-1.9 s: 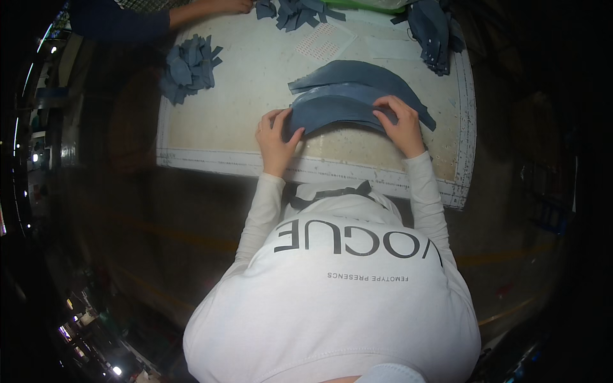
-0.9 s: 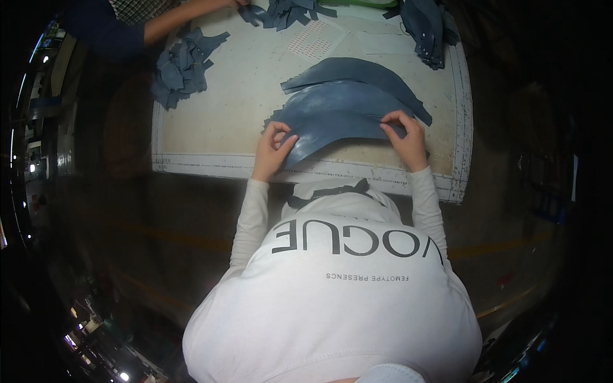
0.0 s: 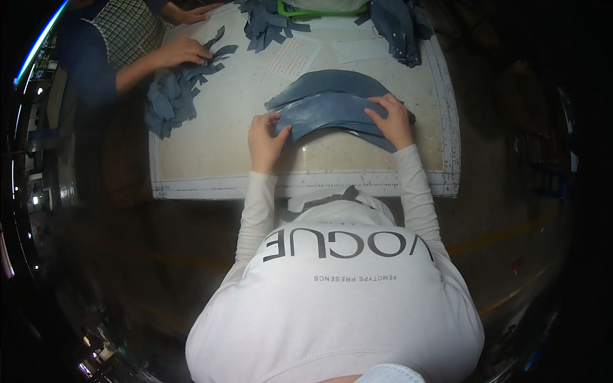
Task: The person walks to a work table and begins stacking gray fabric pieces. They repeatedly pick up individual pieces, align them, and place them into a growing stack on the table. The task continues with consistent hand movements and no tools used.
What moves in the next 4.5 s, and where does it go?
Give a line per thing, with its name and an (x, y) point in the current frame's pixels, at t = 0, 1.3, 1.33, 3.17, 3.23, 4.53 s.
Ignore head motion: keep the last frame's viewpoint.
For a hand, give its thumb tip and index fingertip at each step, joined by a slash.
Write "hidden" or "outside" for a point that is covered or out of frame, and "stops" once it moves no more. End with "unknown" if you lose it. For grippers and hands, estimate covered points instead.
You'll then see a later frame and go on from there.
curved gray fabric piece: (330, 107) (340, 87) (340, 86) (333, 83) stops
curved gray fabric piece: hidden hidden hidden (219, 173) (207, 174) (326, 115)
curved gray fabric piece: hidden (336, 114) (336, 114) (340, 126) (338, 127) hidden
left hand: (288, 127)/(278, 116) (292, 93)/(288, 84) (290, 91)/(286, 82) (197, 177)/(194, 176) (180, 176)/(180, 174) (280, 133)/(273, 134)
right hand: (368, 111)/(372, 100) (383, 94)/(385, 88) (385, 92)/(387, 86) (354, 107)/(348, 106) (341, 109)/(335, 108) (365, 111)/(363, 106)

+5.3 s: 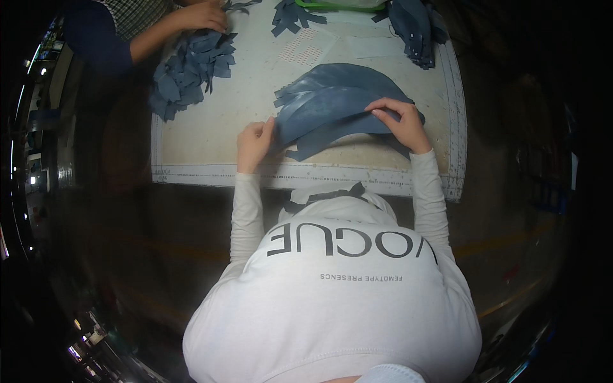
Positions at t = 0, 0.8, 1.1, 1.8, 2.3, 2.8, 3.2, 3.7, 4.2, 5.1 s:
curved gray fabric piece: (328, 105) (344, 103) (349, 102) (351, 76) (351, 77) (351, 76) (344, 75) stops
curved gray fabric piece: hidden hidden hidden hidden hidden (344, 104) (344, 104) (333, 104) (335, 100) (336, 155)
left hand: (272, 116)/(271, 129) (298, 111)/(294, 101) (307, 117)/(299, 105) (306, 74)/(300, 65) (298, 82)/(299, 75) (303, 94)/(305, 69) (289, 86)/(286, 73) (293, 121)/(291, 114) (296, 106)/(295, 94) (286, 155)/(287, 153)
right hand: (374, 112)/(370, 108) (380, 107)/(382, 97) (384, 108)/(387, 98) (390, 90)/(392, 85) (390, 94)/(392, 78) (388, 103)/(386, 75) (395, 97)/(395, 82) (364, 110)/(369, 93) (362, 113)/(370, 90) (379, 145)/(375, 139)

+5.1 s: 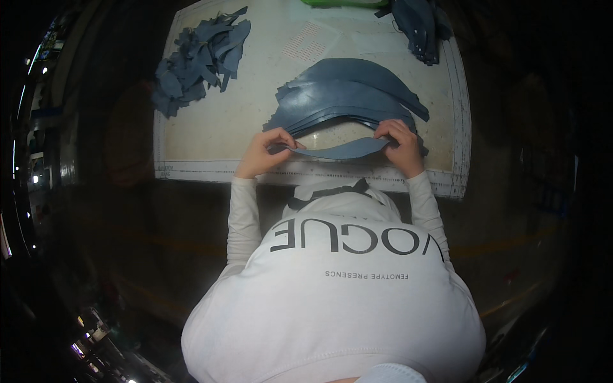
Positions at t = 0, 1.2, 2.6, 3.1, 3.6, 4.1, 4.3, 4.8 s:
curved gray fabric piece: (340, 150) (333, 92) (336, 100) (340, 121) (337, 100) (333, 101) (331, 90) (348, 71)
left hand: (289, 150)/(290, 148) (281, 101)/(277, 98) (301, 121)/(302, 117) (293, 129)/(294, 120) (296, 110)/(292, 97) (298, 108)/(294, 98) (291, 92)/(287, 84) (299, 82)/(299, 71)
right hand: (383, 141)/(379, 134) (370, 103)/(374, 88) (375, 108)/(376, 94) (384, 124)/(383, 113) (370, 102)/(371, 87) (355, 104)/(357, 86) (368, 101)/(376, 89) (396, 86)/(397, 77)

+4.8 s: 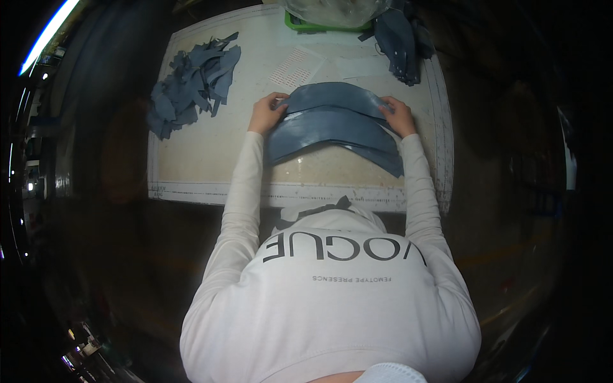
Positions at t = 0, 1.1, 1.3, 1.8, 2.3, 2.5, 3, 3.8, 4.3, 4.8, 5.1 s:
curved gray fabric piece: (330, 124) (326, 171) (321, 162) (329, 142) (328, 125) (329, 124) (331, 116) (332, 94) stops
curved gray fabric piece: hidden hidden hidden hidden hidden hidden hidden (332, 124) (328, 124) (322, 156) (317, 140)
left hand: (286, 107)/(285, 96) (284, 165)/(285, 158) (271, 163)/(271, 163) (314, 157)/(311, 134) (285, 129)/(284, 119) (287, 129)/(286, 117) (289, 119)/(291, 113) (283, 102)/(283, 95) (291, 142)/(282, 133) (277, 164)/(276, 159) (266, 144)/(266, 145)
right hand: (379, 107)/(380, 99) (365, 176)/(364, 171) (370, 161)/(371, 154) (352, 132)/(351, 125) (363, 129)/(366, 118) (363, 128)/(366, 116) (364, 133)/(369, 122) (377, 105)/(378, 96) (362, 131)/(367, 117) (363, 151)/(366, 145) (357, 131)/(357, 128)

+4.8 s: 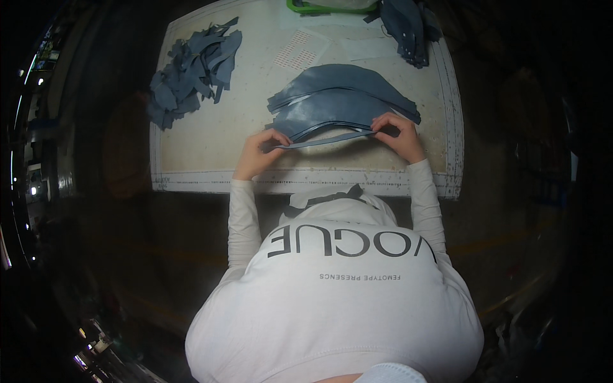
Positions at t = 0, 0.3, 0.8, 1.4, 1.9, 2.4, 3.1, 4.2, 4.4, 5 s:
curved gray fabric piece: (330, 140) (325, 123) (311, 129) (322, 109) (327, 107) (328, 105) (327, 118) (326, 114) (325, 138) (336, 106)
left hand: (285, 149)/(284, 143) (272, 129)/(273, 129) (276, 138)/(273, 131) (277, 127)/(275, 118) (280, 122)/(279, 116) (281, 114)/(278, 103) (278, 131)/(276, 126) (278, 128)/(277, 124) (281, 147)/(280, 143) (295, 113)/(290, 100)
right hand: (374, 134)/(376, 128) (367, 114)/(366, 111) (351, 135)/(355, 128) (356, 107)/(354, 95) (355, 113)/(359, 95) (363, 113)/(363, 101) (361, 122)/(370, 111) (355, 120)/(362, 106) (360, 141)/(366, 131) (372, 114)/(376, 103)

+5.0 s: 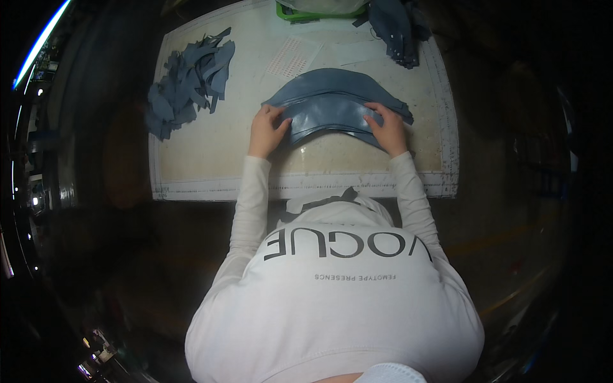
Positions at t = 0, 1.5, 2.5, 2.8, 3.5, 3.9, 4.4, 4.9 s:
curved gray fabric piece: (329, 111) (331, 80) (331, 80) (331, 80) (331, 80) hidden hidden hidden
curved gray fabric piece: hidden (327, 112) (320, 135) (317, 118) (332, 113) (335, 85) (331, 81) (331, 81)
left hand: (288, 120)/(283, 107) (290, 133)/(280, 122) (270, 151)/(267, 147) (263, 146)/(261, 137) (295, 134)/(287, 131) (287, 99)/(281, 95) (288, 108)/(281, 105) (289, 135)/(278, 130)
right hand: (365, 117)/(368, 106) (362, 110)/(366, 100) (358, 133)/(358, 124) (356, 112)/(355, 104) (373, 110)/(380, 105) (377, 87)/(378, 82) (365, 106)/(367, 96) (367, 113)/(371, 106)

